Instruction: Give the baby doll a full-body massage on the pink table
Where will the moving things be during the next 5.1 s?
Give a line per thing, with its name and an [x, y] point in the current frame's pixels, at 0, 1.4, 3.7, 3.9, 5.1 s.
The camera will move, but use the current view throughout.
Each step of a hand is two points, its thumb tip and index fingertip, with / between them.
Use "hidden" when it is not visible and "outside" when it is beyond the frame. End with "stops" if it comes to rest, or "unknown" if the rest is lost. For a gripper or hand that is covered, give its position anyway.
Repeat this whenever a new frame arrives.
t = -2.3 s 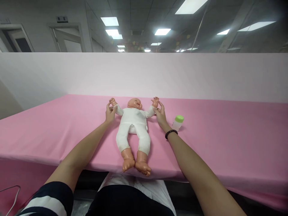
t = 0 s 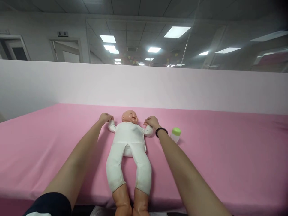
left hand: [115, 115]/[112, 115] [114, 111]/[111, 109] [112, 210]/[115, 198] [99, 202]/[98, 184] [86, 182]/[81, 174]
right hand: [145, 122]/[145, 121] [151, 115]/[151, 112] [155, 125]/[156, 122] [154, 123]/[156, 120] [154, 120]/[158, 116]

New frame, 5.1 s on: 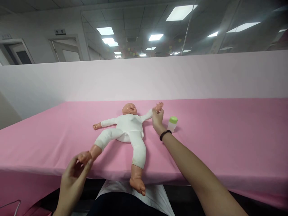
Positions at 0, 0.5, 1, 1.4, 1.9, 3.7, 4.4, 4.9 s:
baby doll in white outfit: [130, 127] [128, 128] [130, 127] [129, 128] [133, 124] stops
left hand: [94, 159]/[90, 155] [114, 130]/[112, 130] [93, 164]/[89, 157] [115, 128]/[112, 127] [98, 147]/[93, 143] [103, 148]/[100, 143] [103, 153]/[100, 146] [124, 118]/[122, 117]
right hand: [152, 110]/[157, 106] [133, 119]/[129, 111] [154, 109]/[157, 106] [132, 119]/[129, 112] unknown

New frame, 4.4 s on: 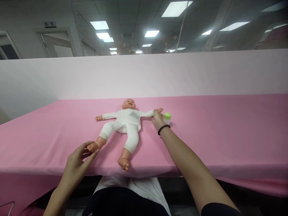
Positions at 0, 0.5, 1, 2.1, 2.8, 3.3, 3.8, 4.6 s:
left hand: [98, 151]/[94, 144] [119, 116]/[117, 115] [100, 146]/[98, 141] [92, 157]/[98, 147] [102, 115]/[99, 114] [116, 112]/[118, 109] [111, 111]/[109, 108] [113, 112]/[112, 109]
right hand: [154, 109]/[157, 106] [132, 117]/[128, 110] [154, 106]/[155, 105] [140, 114]/[147, 106] [140, 158]/[143, 150] [135, 130]/[130, 126] [148, 137]/[142, 128] [152, 140]/[148, 132]

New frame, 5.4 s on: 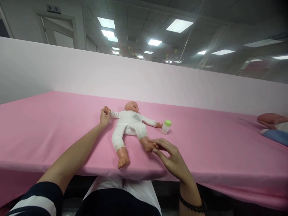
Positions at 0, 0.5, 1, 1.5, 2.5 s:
left hand: [110, 111]/[108, 110] [117, 113]/[116, 111] [123, 118]/[124, 116] [109, 110]/[106, 110] [107, 111]/[104, 111]
right hand: [153, 147]/[149, 142] [147, 138]/[145, 132] [143, 137]/[139, 135] [156, 156]/[151, 151] [160, 161]/[155, 157]

